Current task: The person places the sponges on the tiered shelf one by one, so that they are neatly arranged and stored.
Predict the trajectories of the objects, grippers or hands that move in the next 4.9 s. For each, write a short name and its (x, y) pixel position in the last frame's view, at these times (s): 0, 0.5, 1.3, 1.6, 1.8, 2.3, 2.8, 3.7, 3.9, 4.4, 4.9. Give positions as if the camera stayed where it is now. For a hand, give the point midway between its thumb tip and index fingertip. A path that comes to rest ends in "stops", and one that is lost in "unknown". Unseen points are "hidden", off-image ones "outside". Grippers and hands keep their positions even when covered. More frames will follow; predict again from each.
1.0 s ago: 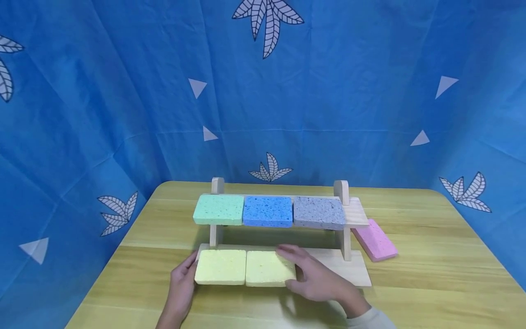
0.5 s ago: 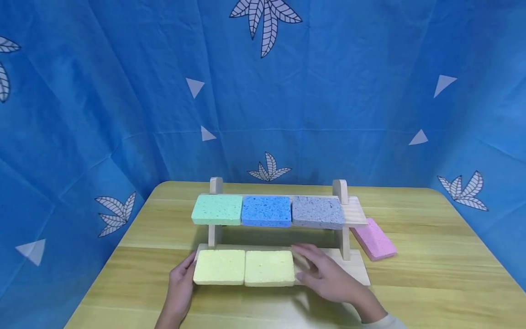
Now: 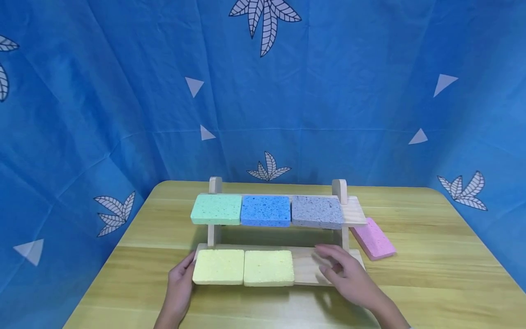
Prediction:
pink sponge: (373, 239) (373, 239) (372, 238) (373, 237) (373, 237) (370, 236) (371, 237) (377, 249) (382, 253) (381, 261) (359, 269)
right hand: (318, 255) (347, 248) (382, 242) (383, 241) (382, 242) (379, 243) (380, 245) (388, 256) (393, 260) (393, 266) (371, 271)

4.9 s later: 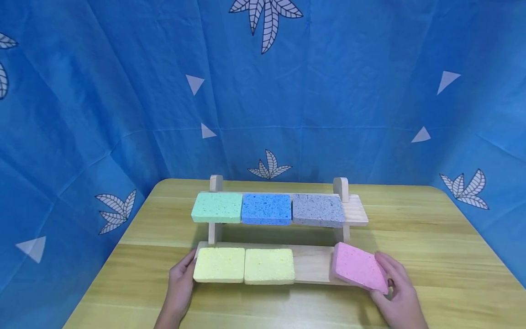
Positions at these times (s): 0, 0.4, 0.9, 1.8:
pink sponge: (360, 268) (347, 268) (326, 269) hidden
right hand: (372, 270) (360, 268) (340, 266) unknown

